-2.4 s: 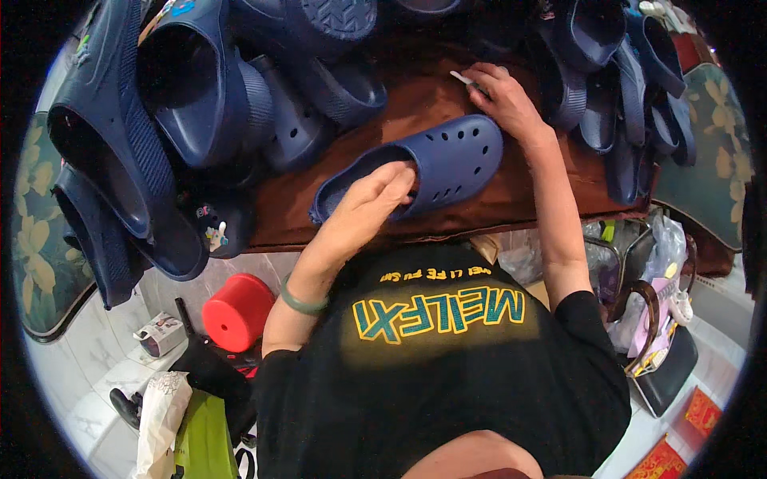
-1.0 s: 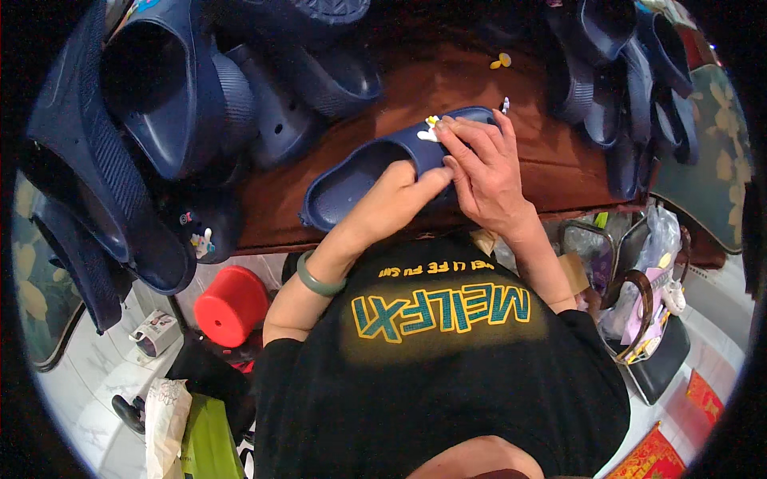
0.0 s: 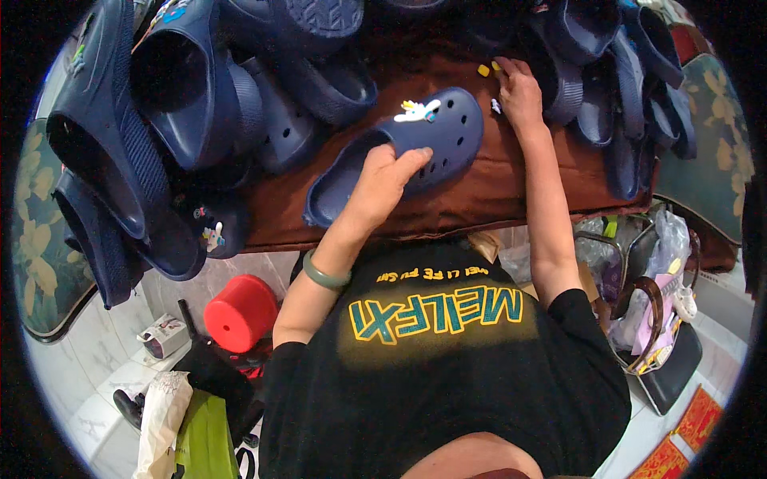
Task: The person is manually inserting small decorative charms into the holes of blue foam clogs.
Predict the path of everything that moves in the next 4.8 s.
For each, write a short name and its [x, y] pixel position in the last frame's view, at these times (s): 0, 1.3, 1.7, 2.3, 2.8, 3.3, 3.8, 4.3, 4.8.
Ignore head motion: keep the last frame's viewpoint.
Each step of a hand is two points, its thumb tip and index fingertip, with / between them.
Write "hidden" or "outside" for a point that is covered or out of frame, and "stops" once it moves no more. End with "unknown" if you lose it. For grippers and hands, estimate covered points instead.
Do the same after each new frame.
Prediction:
round yellow and white charm: [496, 66] [431, 154] [436, 165] stops
yellow square charm: [483, 71] [483, 71] [483, 71] [473, 87] [474, 112] [461, 117] [459, 115] [456, 115] [453, 114]
left hand: [426, 152]/[435, 145] [422, 151]/[411, 172] [431, 167]/[416, 165] [435, 168]/[425, 156] [437, 170]/[427, 163] unknown
right hand: [501, 71]/[498, 58] [437, 196]/[436, 161] [493, 110]/[488, 97] [474, 95]/[472, 80] [481, 121]/[471, 107] [474, 121]/[468, 108] [469, 130]/[468, 114] [472, 123]/[470, 109] [456, 130]/[461, 114]

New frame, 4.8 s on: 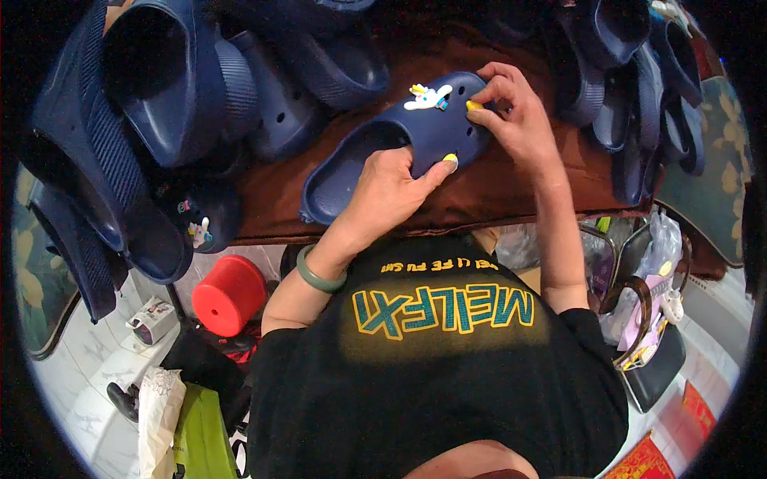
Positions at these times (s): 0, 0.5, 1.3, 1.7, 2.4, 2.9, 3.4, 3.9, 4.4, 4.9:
navy blue foam clog: [398, 144] [398, 145] [402, 144] [405, 143] [404, 147] [405, 140] [409, 138] [566, 106] hidden hidden
white long-eared character charm: [428, 98] [431, 98] [428, 96] [432, 97] [432, 101] [430, 98] [417, 101] [527, 68] hidden hidden
round yellow and white charm: [451, 160] [454, 163] [450, 159] [453, 162] [454, 165] [451, 161] [438, 163] [549, 142] hidden hidden
yellow square charm: [472, 107] [478, 107] [477, 106] [482, 107] [480, 108] [479, 102] [482, 108] [605, 82] hidden hidden
small gray rabbit charm: hidden hidden [511, 98] [518, 94] [474, 135] [471, 129] [472, 133] [593, 111] hidden hidden
left hand: [448, 165]/[431, 163] [451, 165]/[439, 158] [448, 162]/[437, 153] [450, 163]/[439, 153] [451, 171]/[442, 158] [451, 166]/[434, 161] [444, 168]/[432, 151] [542, 157]/[539, 138] unknown
right hand: [470, 121]/[477, 105] [483, 113]/[484, 100] [517, 104]/[517, 95] [518, 99]/[520, 88] [479, 157]/[482, 135] [479, 162]/[473, 132] [475, 158]/[479, 135] [442, 203]/[472, 132] [444, 164]/[443, 133] [449, 163]/[440, 140]

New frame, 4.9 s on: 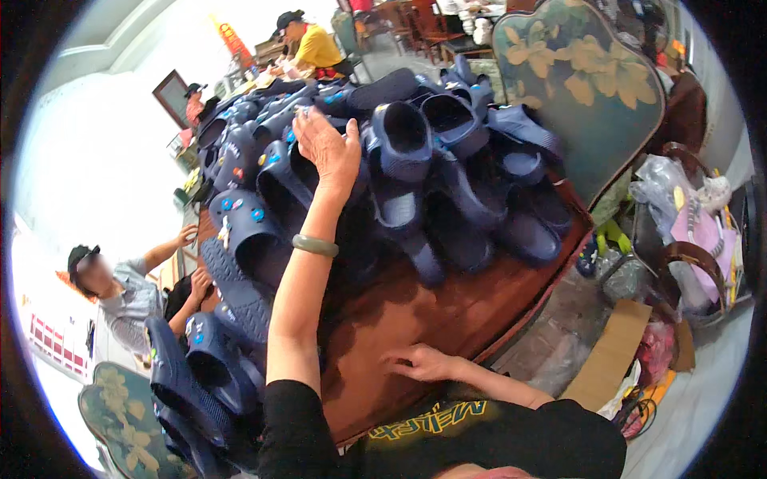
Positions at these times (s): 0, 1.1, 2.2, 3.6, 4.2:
navy blue foam clog: [312, 150] [340, 200] [357, 388] stops
white long-eared character charm: hidden [299, 204] [344, 366] [351, 363] [352, 365]
round yellow and white charm: hidden [329, 210] [378, 381] [385, 375] [387, 378]
black and white cartoon charm: hidden [341, 162] hidden hidden [399, 356]
blue flower charm: hidden [316, 163] [328, 340] stops
left hand: [353, 125]/[313, 111] [360, 267]/[354, 236] [368, 387]/[366, 362] [377, 387]/[377, 359] [379, 389]/[377, 363]
right hand: [391, 369]/[380, 359] [397, 362]/[389, 353] [385, 355]/[371, 340] [389, 346]/[381, 342] [400, 362]/[387, 345]

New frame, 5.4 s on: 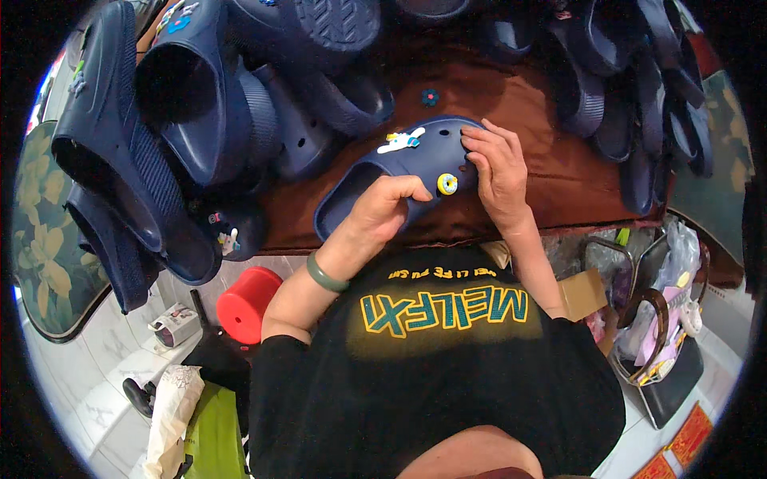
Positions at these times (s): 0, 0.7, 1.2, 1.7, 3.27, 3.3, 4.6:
navy blue foam clog: [405, 176] [411, 175] [403, 185] [410, 178] [432, 170] [428, 173] [426, 167]
white long-eared character charm: [401, 140] [408, 142] [405, 152] [427, 142] [459, 98] stops
round yellow and white charm: [447, 183] [455, 184] [458, 189] [484, 115] [516, 111] [513, 119] [483, 169]
black and white cartoon charm: hidden [511, 111] [492, 118] stops
left hand: [425, 196]/[438, 157] [441, 173]/[445, 147] [430, 183]/[438, 169] [448, 177]/[457, 166] [454, 160]/[443, 187] [451, 160]/[440, 189] [441, 141]/[462, 160]
right hand: [468, 154]/[464, 140] [504, 110]/[502, 99] [445, 194]/[440, 168] [476, 114]/[469, 108] [502, 117]/[504, 102] [501, 125]/[504, 111] [482, 181]/[485, 164]

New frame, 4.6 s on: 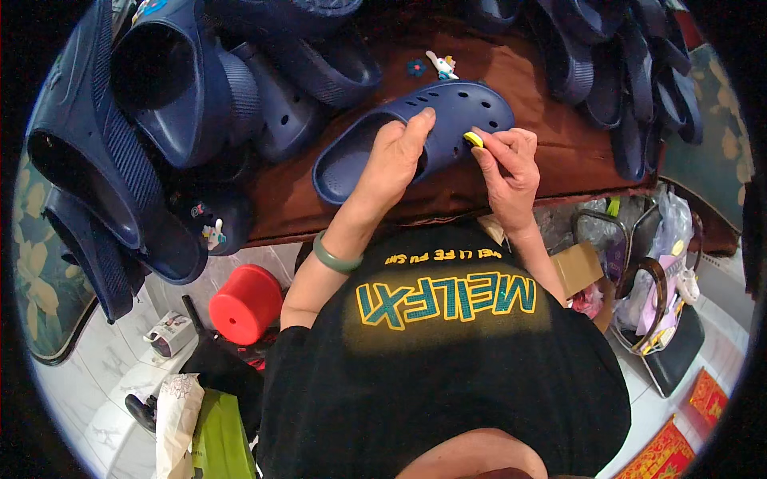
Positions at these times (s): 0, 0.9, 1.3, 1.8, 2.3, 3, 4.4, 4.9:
navy blue foam clog: [413, 139] [412, 139] [412, 138] [414, 144] [412, 146] [427, 170] [421, 166] [426, 161]
white long-eared character charm: [441, 66] [441, 66] [441, 66] [441, 66] [441, 66] [441, 66] [449, 132] [452, 123]
round yellow and white charm: [473, 139] [460, 146] [460, 143] [462, 147] [465, 144] [483, 189] [481, 194] [480, 176]
left hand: [428, 111]/[451, 130] [436, 121]/[442, 149] [429, 126]/[432, 153] [430, 133]/[428, 165] [433, 132]/[438, 162] [465, 165]/[464, 177] [468, 190]/[466, 185] [456, 179]/[464, 173]
right hand: [473, 151]/[476, 133] [463, 157]/[464, 137] [461, 150]/[463, 131] [452, 156]/[464, 140] [461, 158]/[467, 141] [473, 84]/[476, 74] [463, 168]/[462, 138] [492, 104]/[485, 97]

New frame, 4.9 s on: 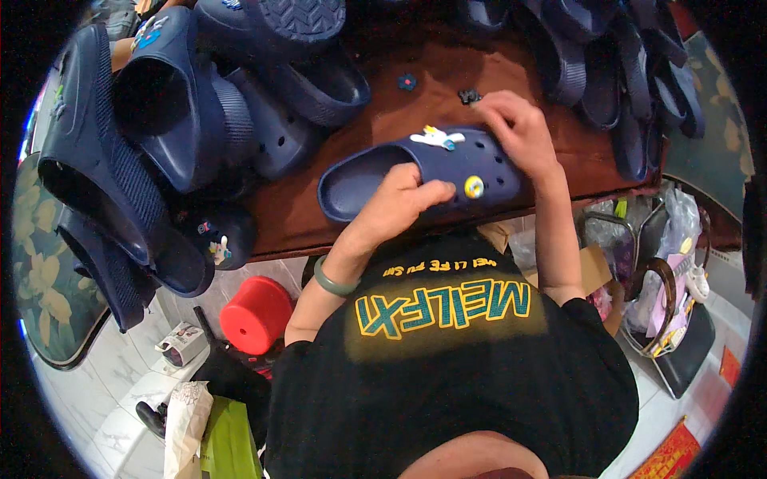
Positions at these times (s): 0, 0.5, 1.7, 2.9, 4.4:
white long-eared character charm: [437, 138] [423, 128] stops
round yellow and white charm: [473, 187] [466, 172] [470, 175] [471, 173] [466, 170]
black and white cartoon charm: [469, 96] [480, 105] [465, 132] stops
blue flower charm: [407, 81] [407, 81] [407, 81] [407, 81] [501, 133]
left hand: [449, 191]/[458, 184] [443, 179]/[451, 160] [446, 182]/[455, 165] [451, 183]/[461, 166] [443, 178]/[451, 157]
right hand: [483, 114]/[476, 107] [481, 106]/[486, 97] [484, 149]/[479, 131] [478, 148]/[475, 136] [508, 147]/[505, 128]

